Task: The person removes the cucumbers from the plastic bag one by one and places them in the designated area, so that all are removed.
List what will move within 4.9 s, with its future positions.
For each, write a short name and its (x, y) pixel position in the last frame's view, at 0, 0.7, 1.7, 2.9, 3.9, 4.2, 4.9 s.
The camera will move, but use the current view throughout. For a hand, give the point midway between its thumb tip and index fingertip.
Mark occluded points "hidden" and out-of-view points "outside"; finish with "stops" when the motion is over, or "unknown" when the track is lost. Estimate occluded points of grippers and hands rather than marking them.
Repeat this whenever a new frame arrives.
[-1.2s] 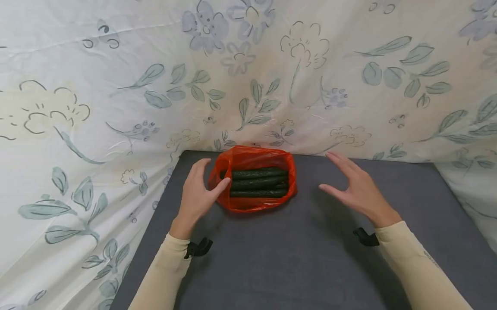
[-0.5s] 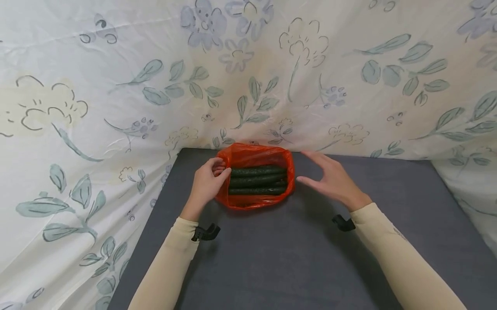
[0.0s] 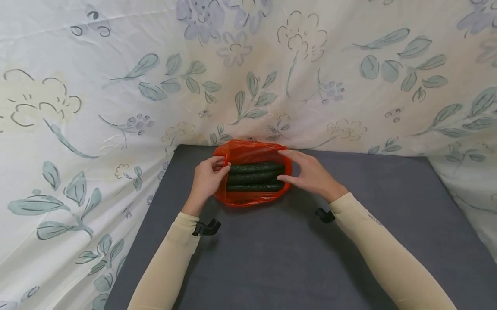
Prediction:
left hand: (230, 162) (225, 159) (227, 158) (225, 159) (221, 158) stops
right hand: (280, 166) (265, 172) (263, 176) (260, 176) (262, 172) (269, 170) (287, 167)

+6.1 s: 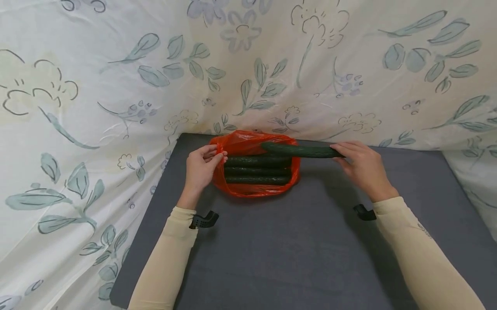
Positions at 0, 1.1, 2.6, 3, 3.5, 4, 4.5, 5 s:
dark green cucumber: (303, 151) (341, 153) (344, 166) (344, 166) stops
right hand: (336, 153) (371, 158) (371, 167) (370, 168) (369, 167) (364, 158) (343, 154) (318, 154)

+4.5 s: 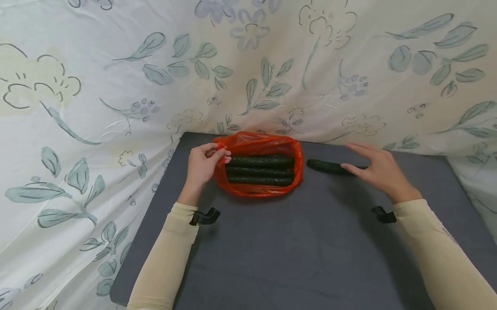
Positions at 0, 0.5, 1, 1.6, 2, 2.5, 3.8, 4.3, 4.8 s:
right hand: (346, 156) (322, 155) (298, 157) (281, 159) (275, 160) (269, 161) (269, 164) (267, 162) (269, 157)

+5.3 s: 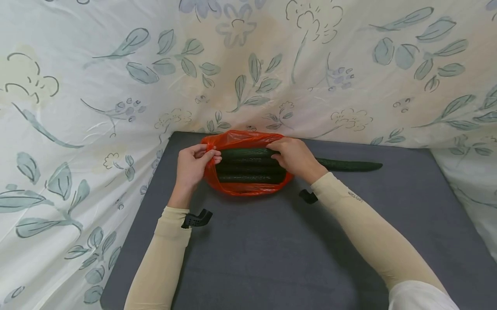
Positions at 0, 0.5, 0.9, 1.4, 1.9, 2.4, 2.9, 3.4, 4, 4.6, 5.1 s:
dark green cucumber: (253, 154) (257, 154) (266, 151) (284, 150) (297, 152) (312, 154) (331, 157) (338, 164) (338, 171) (337, 174) (337, 176)
right hand: (270, 153) (281, 153) (291, 152) (310, 153) (324, 155) (339, 157) (356, 161) (365, 167) (364, 175) (362, 178) (360, 179)

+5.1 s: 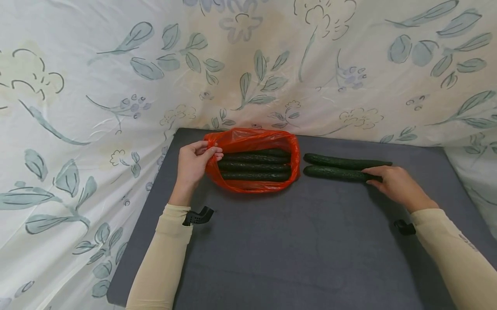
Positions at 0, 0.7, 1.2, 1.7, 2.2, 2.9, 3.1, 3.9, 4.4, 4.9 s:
right hand: (369, 178) (369, 179) (368, 179) (366, 180) (365, 180) (365, 180) (364, 179) (361, 177) (346, 169) (328, 165)

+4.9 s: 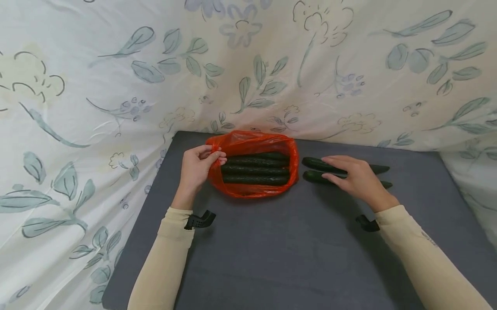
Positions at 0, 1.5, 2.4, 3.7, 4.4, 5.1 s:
dark green cucumber: (256, 180) (256, 180) (256, 179) (255, 179) (253, 173) (253, 166)
right hand: (327, 169) (272, 170) (271, 180) (270, 182) (268, 174) (266, 165)

